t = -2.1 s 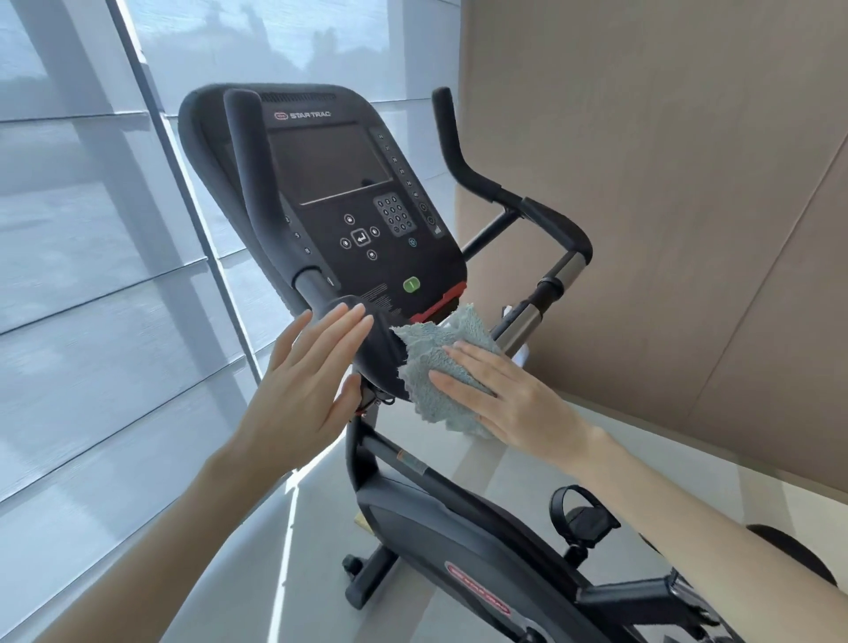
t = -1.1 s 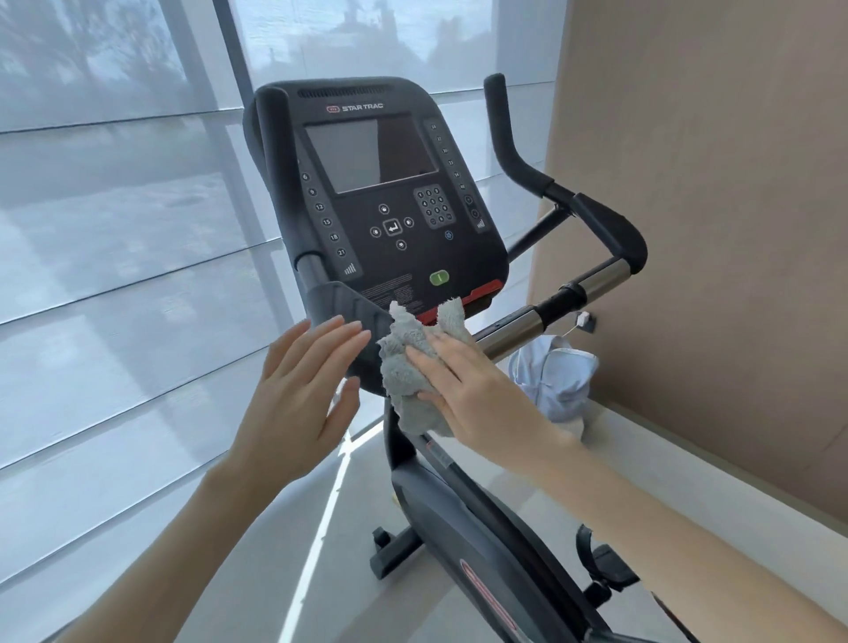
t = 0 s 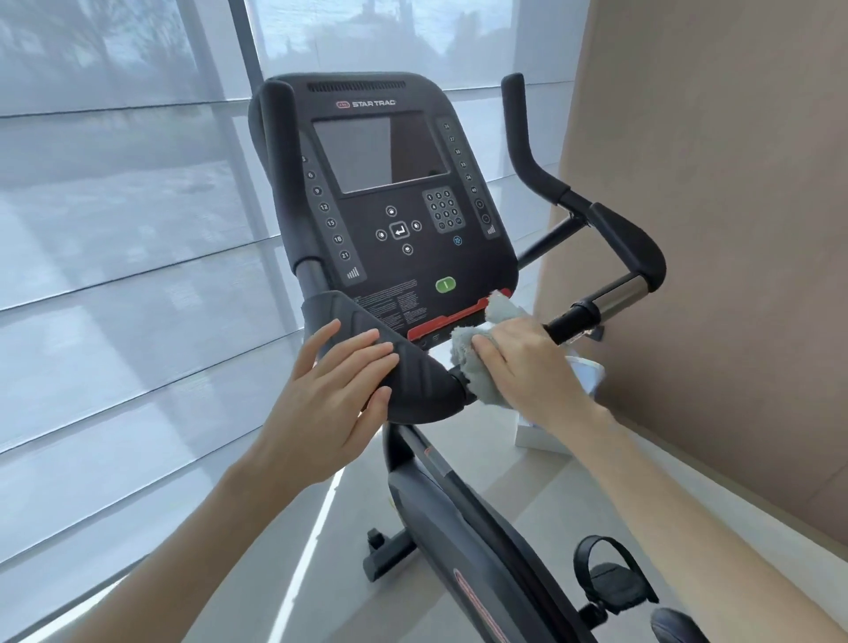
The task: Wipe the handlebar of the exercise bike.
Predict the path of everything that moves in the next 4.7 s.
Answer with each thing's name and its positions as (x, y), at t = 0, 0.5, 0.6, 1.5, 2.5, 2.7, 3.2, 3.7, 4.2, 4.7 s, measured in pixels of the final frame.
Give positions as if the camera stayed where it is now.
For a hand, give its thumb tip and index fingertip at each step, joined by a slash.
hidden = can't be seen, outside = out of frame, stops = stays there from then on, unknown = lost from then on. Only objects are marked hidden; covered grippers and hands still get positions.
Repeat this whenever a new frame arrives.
gray-green cleaning cloth: (485, 350) (529, 331) (525, 335) (481, 371) (508, 356) (471, 369) (473, 367) (473, 367) (485, 364) (479, 371)
left hand: (382, 379)/(390, 361) (428, 424)/(423, 385) (426, 430)/(424, 389) (443, 445)/(426, 393) (425, 445)/(428, 390) (433, 439)/(427, 391) (428, 440)/(426, 391) (433, 430)/(427, 387) (432, 429)/(426, 392) (440, 436)/(429, 392)
right hand: (484, 328)/(490, 355) (532, 328)/(525, 321) (520, 339)/(515, 328) (456, 398)/(468, 355) (502, 364)/(491, 336) (459, 338)/(480, 353) (464, 361)/(465, 353) (462, 358)/(462, 342) (473, 385)/(480, 353) (461, 391)/(469, 347)

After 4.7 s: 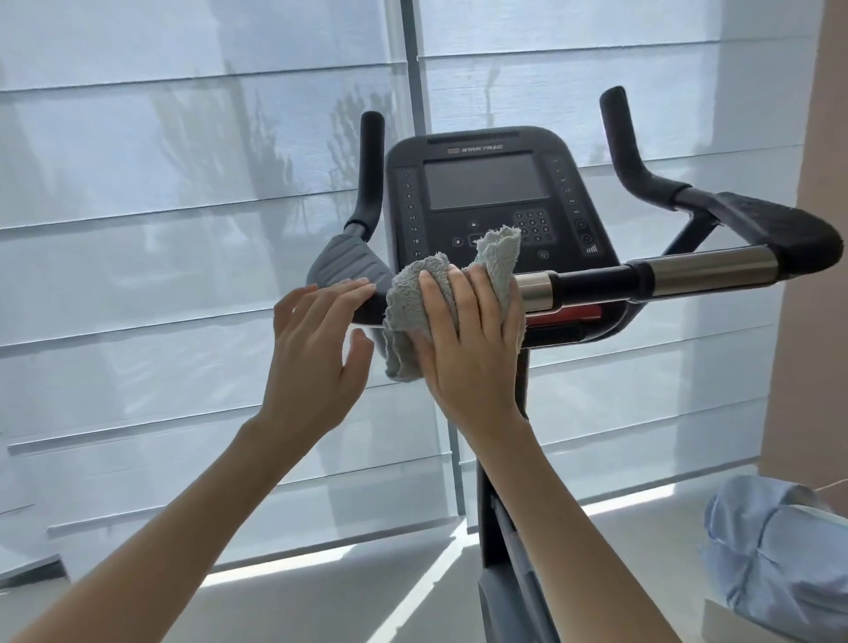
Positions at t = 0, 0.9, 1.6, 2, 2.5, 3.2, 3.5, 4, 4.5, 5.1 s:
gray-green cleaning cloth: (444, 298) (475, 291) (564, 288) (543, 288) (550, 294) (546, 279) (566, 268) (558, 278) (546, 299) (441, 299)
left hand: (357, 324)/(369, 291) (353, 276)/(358, 295) (415, 293)/(436, 292) (432, 273)/(437, 291) (433, 263)/(436, 294) (434, 267)/(437, 295) (434, 270)/(440, 295) (427, 279)/(441, 292) (410, 295)/(426, 293) (370, 278)/(387, 260)
right hand: (415, 311)/(435, 269) (472, 254)/(494, 289) (569, 273)/(568, 268) (545, 271)/(545, 277) (547, 251)/(565, 294) (543, 270)/(542, 274) (553, 265)/(559, 262) (542, 263)/(545, 269) (549, 247)/(573, 292) (429, 271)/(442, 287)

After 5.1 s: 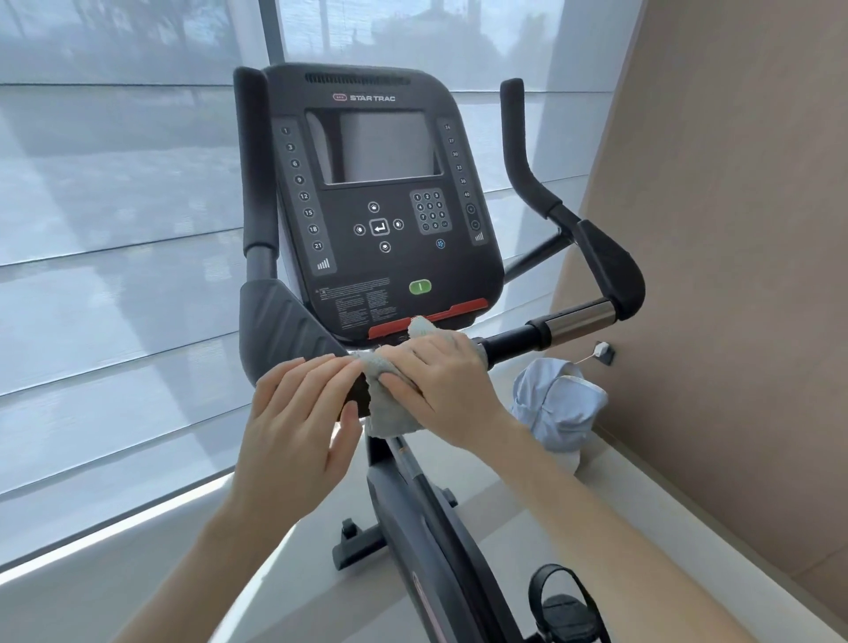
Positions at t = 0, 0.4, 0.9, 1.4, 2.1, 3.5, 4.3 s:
gray-green cleaning cloth: (400, 381) (473, 355) (460, 356) (453, 357) (437, 357) (477, 362) (483, 348)
left hand: (347, 394)/(354, 363) (384, 399)/(388, 380) (384, 392)/(386, 382) (384, 397)/(387, 384) (382, 392)/(387, 374) (379, 408)/(383, 383) (378, 412)/(380, 379)
right hand: (391, 362)/(392, 355) (476, 315)/(489, 347) (460, 347)/(454, 332) (459, 330)/(457, 342) (435, 354)/(427, 338) (469, 312)/(482, 343) (480, 348)/(478, 323)

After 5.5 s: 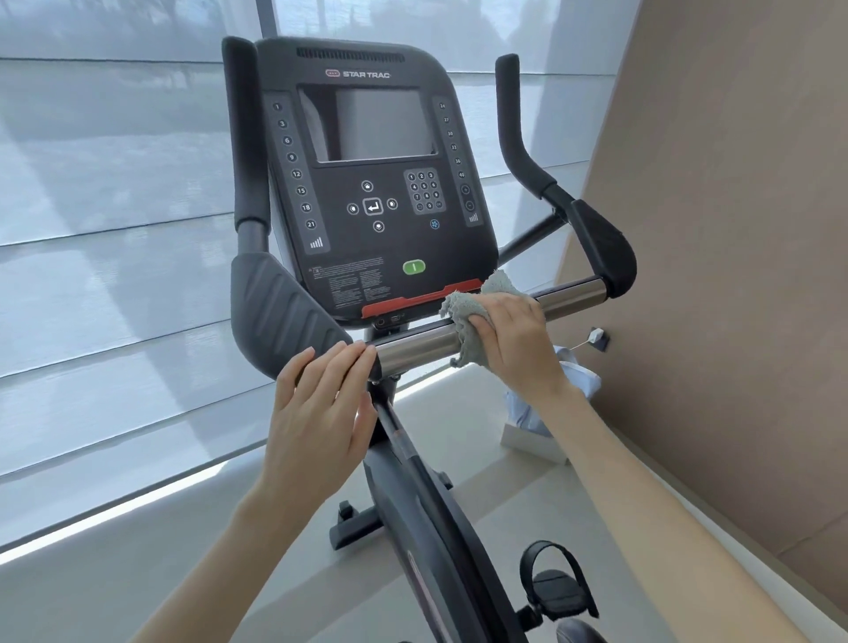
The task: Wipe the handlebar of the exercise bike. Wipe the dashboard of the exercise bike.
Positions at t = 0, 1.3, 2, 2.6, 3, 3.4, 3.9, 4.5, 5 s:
gray-green cleaning cloth: (474, 320) hidden hidden outside outside outside (771, 285) (622, 189) (547, 77)

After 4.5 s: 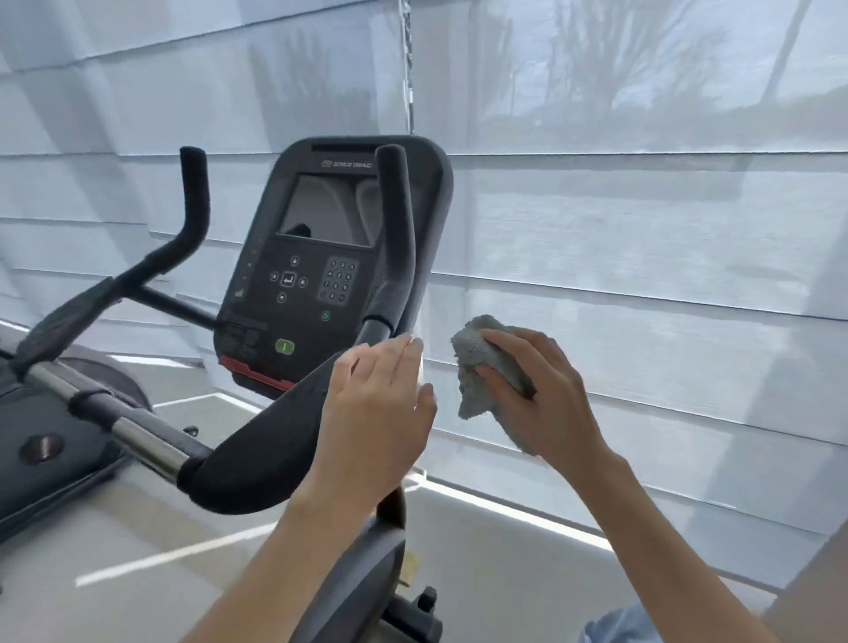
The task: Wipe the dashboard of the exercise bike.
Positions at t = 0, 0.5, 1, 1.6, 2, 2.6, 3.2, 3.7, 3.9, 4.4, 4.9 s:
gray-green cleaning cloth: (488, 374) (430, 171) (374, 177) (389, 220) (376, 188) (417, 202) (367, 172) (403, 245) (417, 193) (387, 168) (422, 209)
left hand: (426, 386)/(413, 348) (393, 339)/(375, 322) (386, 335)/(368, 340) (382, 341)/(370, 336) (379, 344)/(368, 336) (382, 337)/(369, 327) (382, 341)/(375, 322) (382, 342)/(375, 323) (382, 342)/(372, 324) stops
right hand: (486, 364)/(486, 332) (432, 170)/(428, 145) (360, 139)/(363, 153) (394, 220)/(385, 191) (374, 184)/(362, 162) (419, 198)/(400, 189) (363, 137)/(370, 162) (400, 253)/(421, 211) (425, 199)/(437, 163) (385, 165)/(403, 125) (425, 205)/(437, 169)

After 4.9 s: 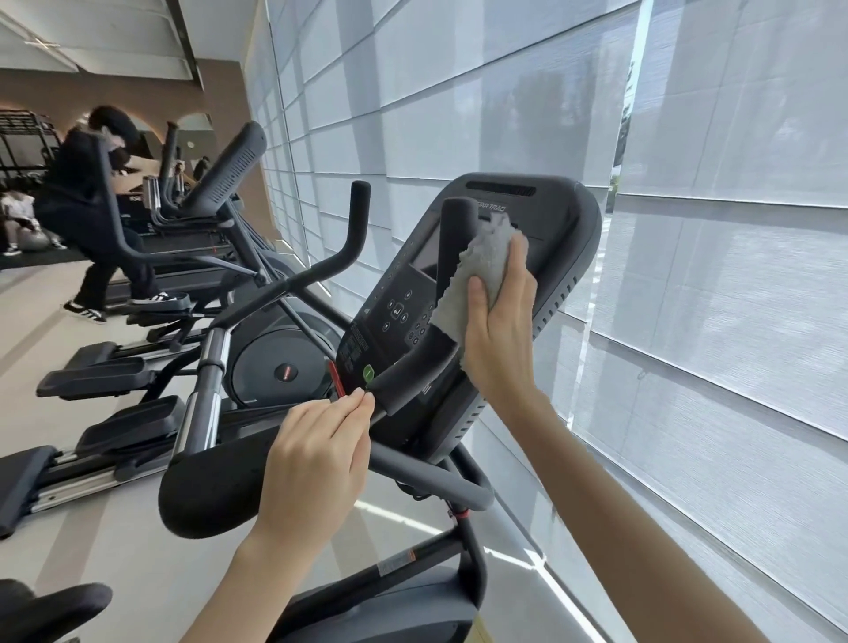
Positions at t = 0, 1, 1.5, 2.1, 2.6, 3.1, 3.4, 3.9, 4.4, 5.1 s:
gray-green cleaning cloth: (477, 281) (451, 332) (436, 249) (432, 338) (449, 222) (445, 255) (430, 382) (446, 276) (434, 313) (430, 330)
left hand: (362, 421)/(367, 398) (359, 422)/(368, 398) (358, 423)/(368, 397) (356, 423)/(366, 398) (356, 423)/(369, 398) (356, 421)/(368, 397) (354, 422)/(366, 399) (350, 429)/(364, 396) (350, 433)/(362, 401) (339, 431)/(348, 411)
right hand: (476, 277)/(517, 232) (453, 321)/(481, 282) (422, 229)/(435, 221) (402, 336)/(411, 350) (419, 192)/(431, 204) (435, 265)/(457, 213) (424, 380)/(436, 330) (438, 280)/(470, 229) (418, 327)/(425, 271) (374, 342)/(390, 362)

